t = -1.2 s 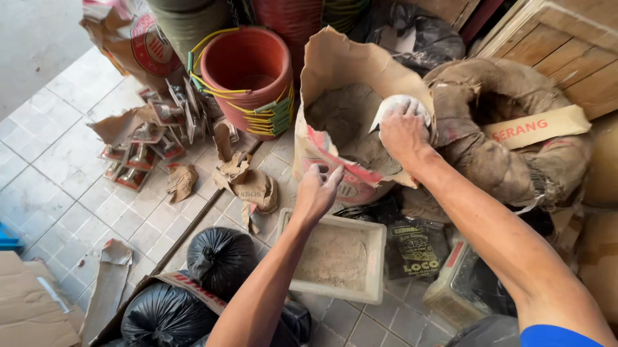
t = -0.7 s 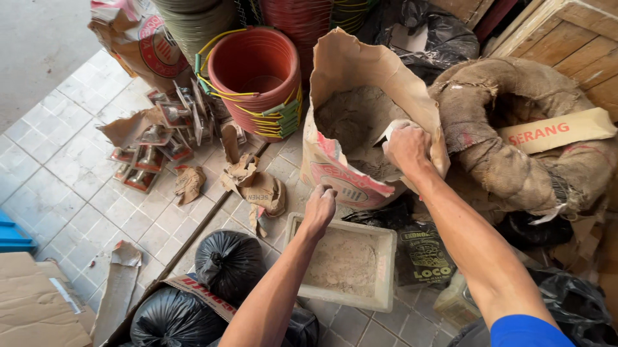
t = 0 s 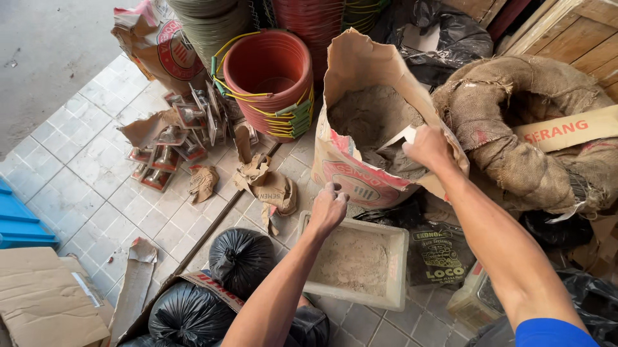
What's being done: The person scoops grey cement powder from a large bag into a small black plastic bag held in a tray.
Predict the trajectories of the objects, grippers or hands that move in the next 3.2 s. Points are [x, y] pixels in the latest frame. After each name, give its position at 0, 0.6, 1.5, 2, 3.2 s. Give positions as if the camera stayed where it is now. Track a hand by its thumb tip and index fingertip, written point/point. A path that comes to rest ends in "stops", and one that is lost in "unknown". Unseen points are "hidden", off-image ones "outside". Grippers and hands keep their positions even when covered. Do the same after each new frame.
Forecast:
white plastic scoop: [402, 141] [400, 127] outside outside outside
small black plastic bag: [585, 297] [585, 297] [585, 297] [585, 297] [591, 325]
left hand: [345, 195]/[339, 188] [348, 200]/[340, 190] [421, 249]/[410, 236] outside [580, 294]/[574, 288]
right hand: [414, 147]/[418, 144] [421, 120]/[431, 124] outside outside outside

